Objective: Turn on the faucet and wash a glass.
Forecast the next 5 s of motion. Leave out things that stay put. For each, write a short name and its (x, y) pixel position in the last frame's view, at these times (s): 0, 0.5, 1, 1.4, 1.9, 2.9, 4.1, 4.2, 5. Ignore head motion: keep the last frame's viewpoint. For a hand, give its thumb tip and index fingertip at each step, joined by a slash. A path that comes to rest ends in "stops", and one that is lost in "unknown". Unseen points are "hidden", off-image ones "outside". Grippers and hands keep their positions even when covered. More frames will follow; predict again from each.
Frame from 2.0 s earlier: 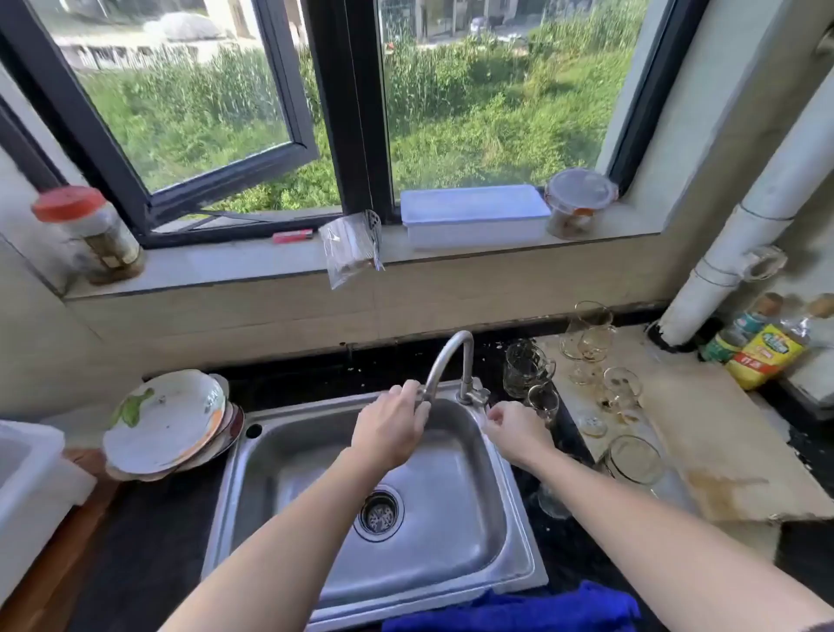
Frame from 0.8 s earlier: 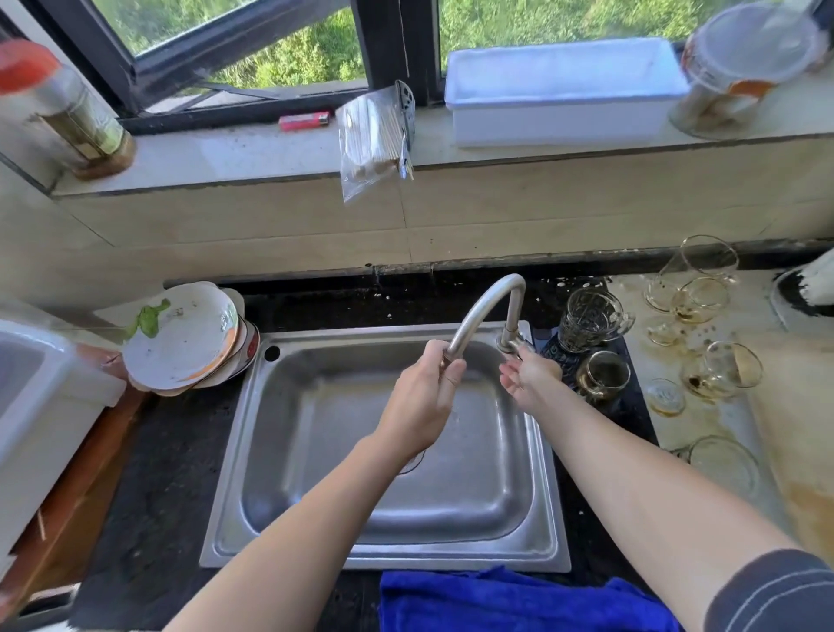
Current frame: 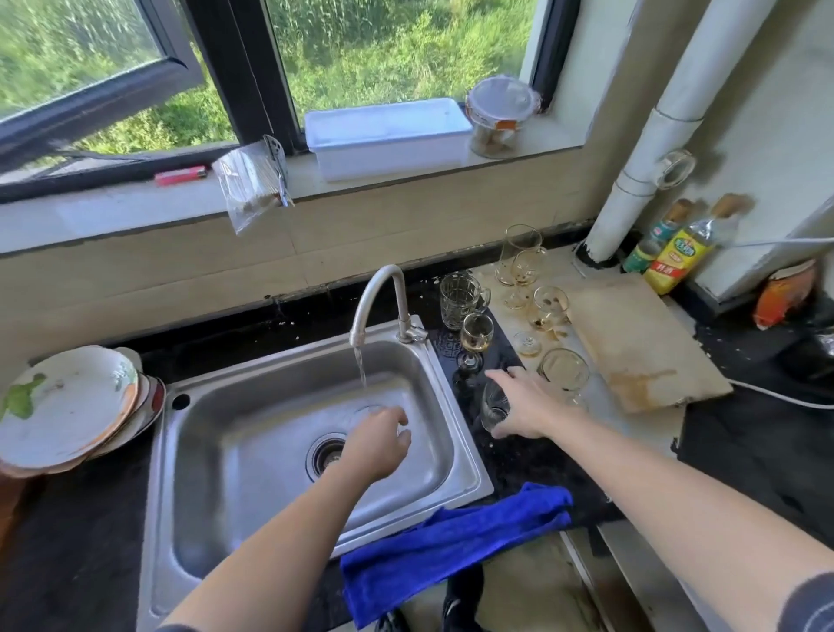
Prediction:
ribbed glass mug with rounded handle: (495, 403) (400, 378) (345, 393) (352, 386) (335, 377) (328, 373) (342, 378) (341, 378) (341, 371)
left hand: (405, 426)/(403, 417) (342, 442)/(342, 445) (325, 402)/(336, 402) (333, 381)/(352, 393) (307, 372)/(329, 372) (312, 373)/(335, 385) (324, 380)/(341, 381) (322, 379)/(346, 387) (324, 356)/(315, 353)
right hand: (493, 436)/(488, 370) (397, 384)/(399, 341) (340, 387)/(353, 364) (369, 366)/(365, 369) (365, 371)/(364, 371) (356, 361)/(367, 366) (376, 372)/(376, 376) (375, 371)/(379, 379) (372, 368)/(362, 376)

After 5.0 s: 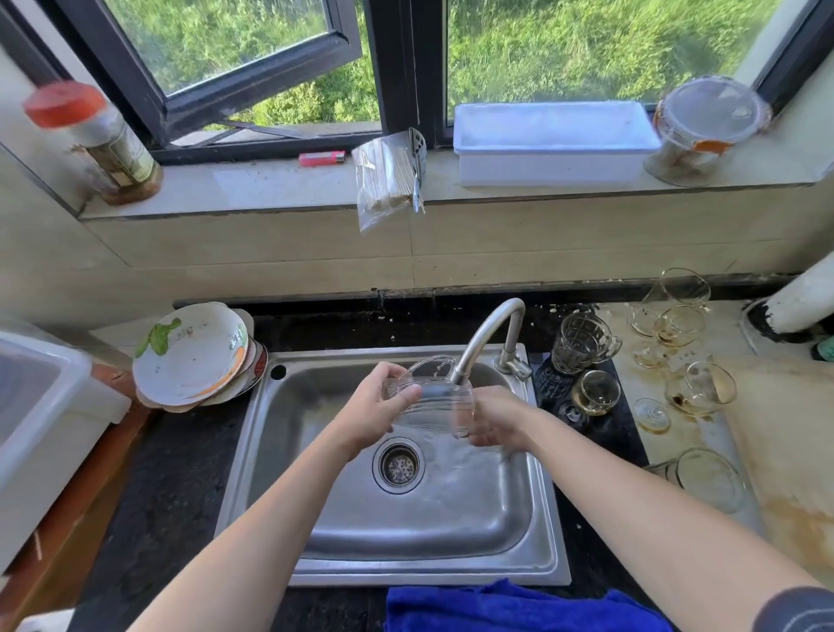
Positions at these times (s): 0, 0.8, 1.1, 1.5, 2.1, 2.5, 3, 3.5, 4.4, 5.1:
ribbed glass mug with rounded handle: (433, 404) (446, 404) (450, 408) (442, 400) (431, 403) (419, 409) (430, 408) (424, 406) (415, 398) (410, 413)
left hand: (419, 385)/(409, 375) (430, 378)/(430, 386) (441, 371)/(439, 387) (418, 371)/(426, 388) (416, 372)/(421, 388) (407, 374)/(407, 388) (425, 383)/(433, 402) (413, 376)/(413, 398) (393, 374)/(407, 385) (402, 390)/(406, 409)
right hand: (464, 403)/(452, 408) (486, 401)/(466, 388) (469, 374)/(463, 383) (480, 406)/(473, 388) (461, 432)/(437, 418) (473, 427)/(442, 426) (436, 429)/(441, 427) (441, 431)/(434, 422) (430, 435)/(422, 423) (446, 446)/(424, 434)

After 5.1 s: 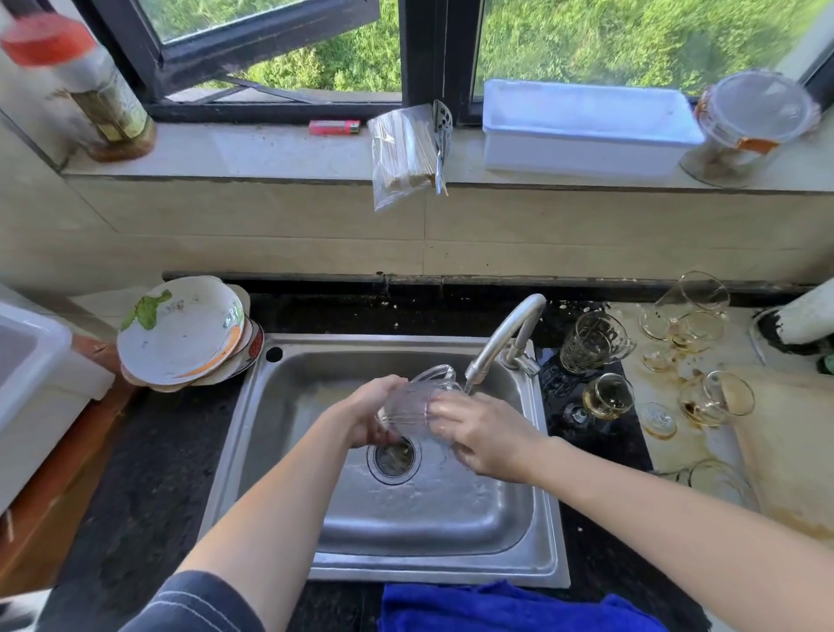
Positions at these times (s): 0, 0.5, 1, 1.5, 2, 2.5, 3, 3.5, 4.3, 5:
ribbed glass mug with rounded handle: (417, 408) (418, 401) (418, 397) (430, 396) (440, 396) (448, 400) (457, 416) (458, 405) (475, 409) (459, 410)
left hand: (409, 383)/(411, 403) (399, 371)/(403, 388) (403, 373)/(404, 392) (413, 379)/(431, 398) (425, 391)/(428, 401) (413, 406)/(431, 409) (419, 415)/(428, 422) (435, 405)/(440, 429) (455, 406)/(474, 398) (467, 382)/(461, 405)
right hand: (454, 445)/(431, 431) (456, 442)/(438, 428) (454, 432)/(427, 419) (462, 408)/(472, 419) (467, 389)/(463, 381) (482, 393)/(476, 369) (485, 362)/(470, 378) (468, 367)/(475, 358) (488, 354)/(463, 388) (485, 379)/(475, 391)

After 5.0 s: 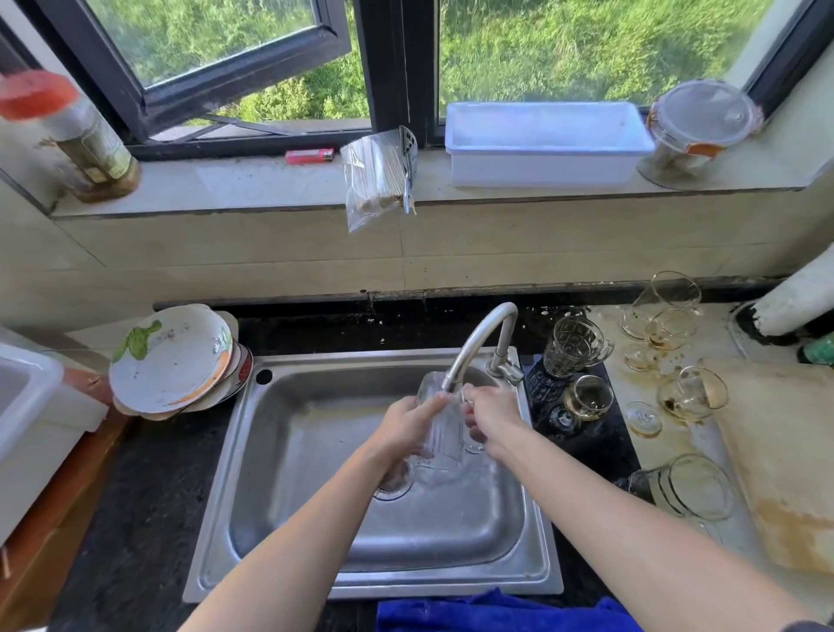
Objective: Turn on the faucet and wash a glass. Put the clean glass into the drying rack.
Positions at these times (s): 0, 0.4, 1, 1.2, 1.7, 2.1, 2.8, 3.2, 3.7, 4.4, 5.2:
ribbed glass mug with rounded handle: (440, 420) (421, 414) (430, 422) (439, 423) (427, 410) (428, 410) (436, 425) (424, 413) (450, 414) (428, 413) outside
left hand: (446, 392)/(442, 414) (419, 379)/(425, 396) (413, 413)/(413, 433) (420, 411)/(421, 441) (416, 412)/(427, 431) (436, 438)/(448, 446) (403, 425)/(415, 432) (397, 392)/(412, 417) (414, 405)/(424, 413) (399, 436)/(402, 444) (640, 441)/(631, 438)
right hand: (465, 387)/(456, 400) (428, 387)/(423, 396) (435, 397)/(421, 391) (443, 389)/(428, 393) (446, 370)/(437, 383) (472, 372)/(459, 387) (443, 378)/(433, 399) (437, 384)/(437, 386) (471, 379)/(459, 393) (419, 421)/(445, 390) (801, 500)/outside

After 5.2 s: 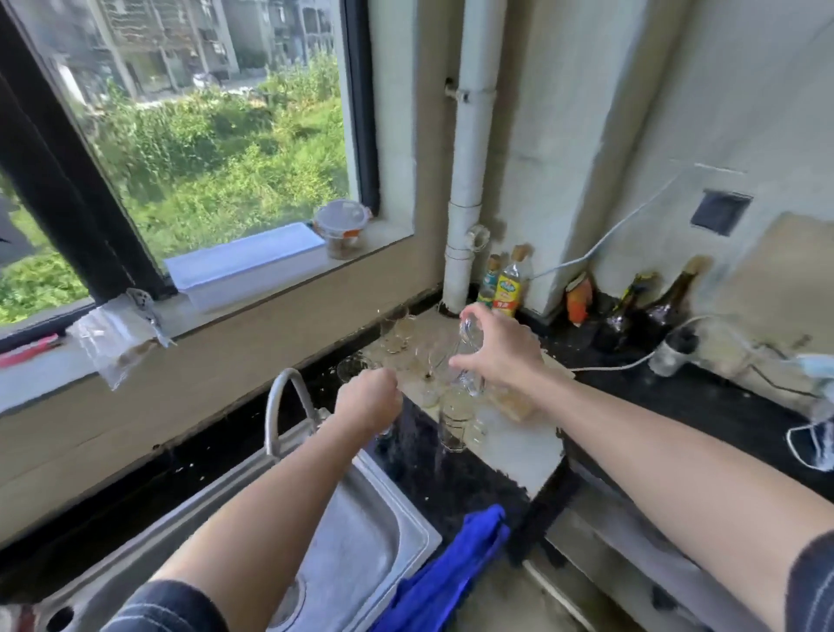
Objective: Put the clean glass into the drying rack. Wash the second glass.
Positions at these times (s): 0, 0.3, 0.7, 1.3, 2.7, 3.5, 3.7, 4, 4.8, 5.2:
ribbed glass mug with rounded handle: (467, 349) (682, 367) outside outside outside outside outside hidden hidden hidden
left hand: (389, 389)/(389, 393) (574, 367)/(568, 364) outside outside outside outside outside outside (482, 479)/(474, 483) (401, 484)/(392, 485)
right hand: (447, 362)/(460, 320) (663, 375)/(687, 331) outside outside outside outside outside outside (516, 406)/(508, 395) (464, 397)/(462, 398)

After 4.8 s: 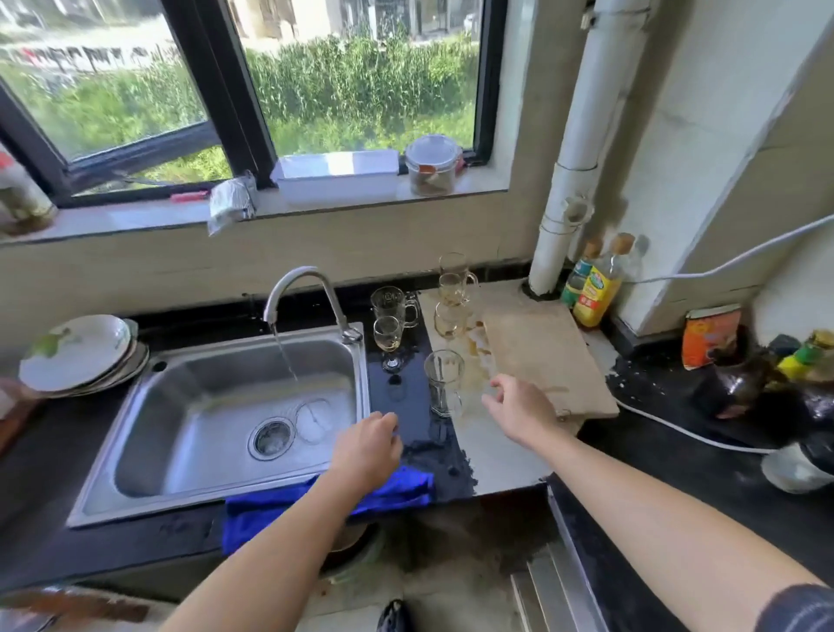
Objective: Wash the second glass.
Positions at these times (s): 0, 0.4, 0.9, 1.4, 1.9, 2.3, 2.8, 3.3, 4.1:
tall glass mug with squared handle: (444, 383) (443, 380) (328, 361) (277, 370) (262, 367) (262, 364) (260, 362) (264, 365) (257, 362)
left hand: (395, 431)/(392, 431) (346, 399)/(345, 398) (288, 408)/(289, 413) (250, 379)/(266, 385) (244, 361)/(257, 360) (241, 356)/(254, 359) (239, 350)/(258, 362) (244, 348)/(267, 362) (237, 357)/(252, 357)
right hand: (482, 392)/(490, 381) (461, 366)/(464, 368) (347, 340)/(346, 352) (295, 362)/(290, 371) (282, 357)/(282, 362) (284, 357)/(287, 361) (274, 348)/(289, 353) (279, 346)/(284, 346) (278, 354)/(280, 359)

